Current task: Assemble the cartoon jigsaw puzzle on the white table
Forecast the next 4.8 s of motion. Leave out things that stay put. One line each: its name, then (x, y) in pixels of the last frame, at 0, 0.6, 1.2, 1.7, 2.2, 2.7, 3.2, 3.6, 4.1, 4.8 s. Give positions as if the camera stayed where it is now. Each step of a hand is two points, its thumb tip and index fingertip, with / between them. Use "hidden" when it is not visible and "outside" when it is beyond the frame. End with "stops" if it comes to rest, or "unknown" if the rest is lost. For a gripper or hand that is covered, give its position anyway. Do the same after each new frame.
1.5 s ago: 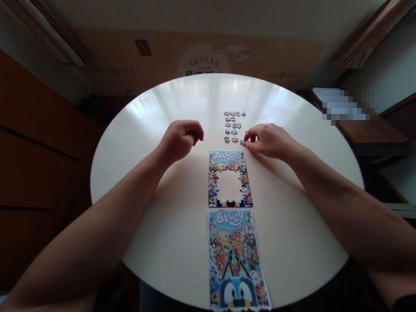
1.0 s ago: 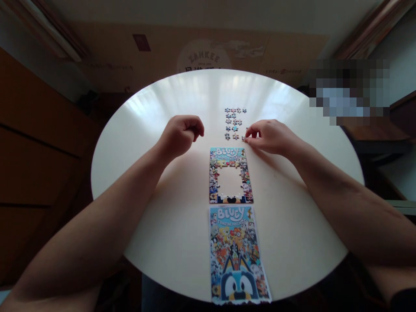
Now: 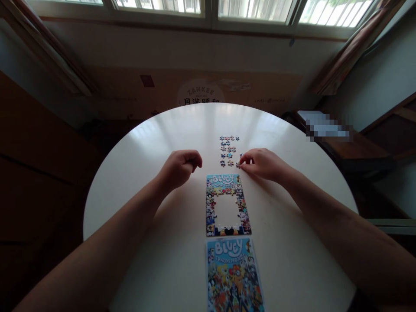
light blue jigsaw piece: (230, 156) (230, 156) (230, 156) (230, 156) (232, 156) (234, 155) (236, 154) (235, 155) (240, 158) (229, 184)
left hand: (190, 166)/(200, 169) (190, 167)/(200, 169) (191, 166)/(199, 170) (190, 166)/(199, 170) (191, 166)/(201, 168) (191, 166)/(202, 166) (190, 166)/(200, 167) (189, 165)/(199, 168) (193, 167)/(205, 171) (228, 191)/(223, 195)
right hand: (242, 166)/(241, 167) (242, 165)/(241, 167) (244, 162)/(239, 163) (242, 159)/(240, 160) (235, 161)/(229, 161) (241, 156)/(237, 157) (240, 156)/(236, 151) (239, 155)/(238, 144) (242, 159)/(244, 144) (230, 190)/(229, 178)

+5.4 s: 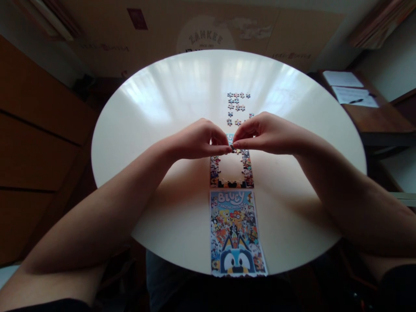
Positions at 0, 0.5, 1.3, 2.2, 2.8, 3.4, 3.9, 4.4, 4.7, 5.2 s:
light blue jigsaw piece: (232, 147) (233, 164) (230, 179) (230, 180) (230, 181) (230, 180) (230, 181) (228, 176) (228, 173) (229, 170)
left hand: (231, 154)/(226, 156) (220, 165)/(204, 161) (218, 181)/(202, 175) (219, 183)/(203, 176) (218, 182)/(204, 176) (218, 182)/(205, 177) (218, 183)/(205, 176) (217, 182)/(202, 175) (216, 177)/(202, 172) (212, 169)/(194, 165)
right hand: (233, 148)/(235, 150) (234, 162)/(238, 165) (233, 174)/(233, 178) (238, 174)/(232, 178) (239, 176)/(234, 179) (239, 177)/(233, 181) (236, 176)/(235, 182) (234, 174)/(238, 175) (233, 168)/(237, 168) (246, 148)/(261, 153)

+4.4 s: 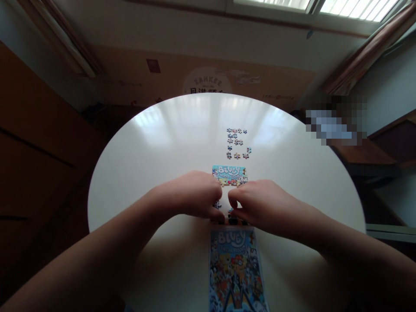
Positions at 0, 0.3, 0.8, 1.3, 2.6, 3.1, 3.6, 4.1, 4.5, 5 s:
blue and dark jigsaw piece: (249, 150) (249, 150) (249, 150) (249, 150) (249, 150) (249, 150) (249, 150) (249, 150) (254, 150) (268, 157)
left hand: (220, 219)/(205, 211) (219, 214)/(205, 207) (216, 204)/(197, 200) (217, 199)/(198, 196) (210, 146)/(202, 153) (210, 153)/(201, 160) (207, 167)/(196, 169) (211, 167)/(196, 169) stops
right hand: (238, 210)/(241, 212) (236, 203)/(239, 203) (249, 183)/(263, 188) (245, 184)/(259, 186) (244, 162)/(259, 169) (245, 163)/(259, 172) (252, 148)/(263, 159) (257, 146)/(250, 141) (257, 150)/(250, 149) (269, 156)/(270, 158)

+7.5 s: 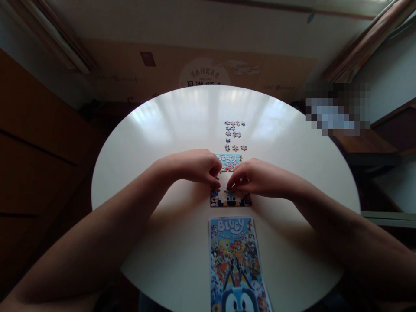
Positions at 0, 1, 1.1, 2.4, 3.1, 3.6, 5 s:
left hand: (217, 186)/(209, 181) (217, 186)/(209, 181) (217, 186)/(209, 180) (207, 175)/(196, 168) (209, 174)/(197, 168) (208, 173)/(197, 169) (211, 155)/(195, 157)
right hand: (240, 189)/(231, 194) (238, 185)/(233, 190) (241, 182)/(235, 187) (247, 167)/(267, 170) (247, 168)/(266, 170) (246, 168)/(265, 169) (249, 152)/(248, 150)

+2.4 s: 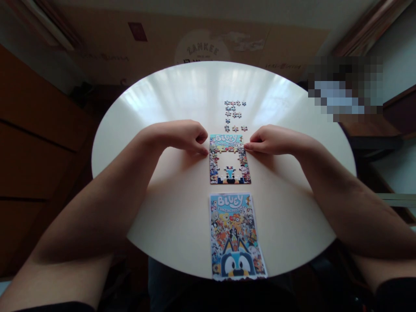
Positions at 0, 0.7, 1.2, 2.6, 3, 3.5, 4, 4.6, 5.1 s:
multicolored jigsaw piece: (244, 128) (244, 128) (244, 128) (248, 128) (254, 133) (226, 160) (226, 162) stops
left hand: (204, 155)/(194, 148) (206, 154)/(194, 149) (206, 154)/(194, 150) (209, 136)/(192, 138) (209, 140)/(193, 140) (210, 160)/(194, 151) (215, 163)/(201, 157) stops
right hand: (245, 148)/(265, 150) (245, 149)/(264, 150) (244, 149)/(263, 149) (248, 132)/(246, 131) (253, 137)/(258, 136) (229, 163)/(226, 161) (230, 164)/(225, 165) (230, 164)/(224, 166) (231, 165)/(227, 169)

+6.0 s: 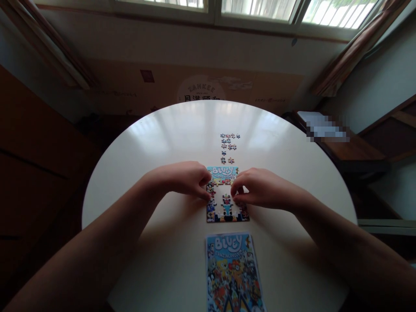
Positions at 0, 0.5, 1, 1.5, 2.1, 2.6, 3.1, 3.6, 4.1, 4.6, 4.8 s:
dark patterned jigsaw piece: (224, 160) (224, 160) (224, 160) (224, 160) (224, 160) (224, 160) (224, 160) (212, 159) (200, 160) (199, 167) (198, 165)
left hand: (208, 199)/(197, 191) (208, 200)/(197, 190) (207, 173)/(194, 172) (200, 146)/(188, 154) (194, 149)/(194, 149) (198, 153)/(199, 146) (200, 153)/(203, 147) (208, 160)/(215, 161) (197, 163)/(201, 165) (193, 171)/(195, 170) (195, 169)/(194, 168)
right hand: (239, 199)/(234, 203) (239, 199)/(235, 202) (242, 158)/(243, 162) (262, 134)/(259, 153) (243, 155)/(240, 141) (242, 156)/(239, 142) (243, 154)/(236, 145) (244, 150)/(240, 144) (247, 153)/(241, 151) stops

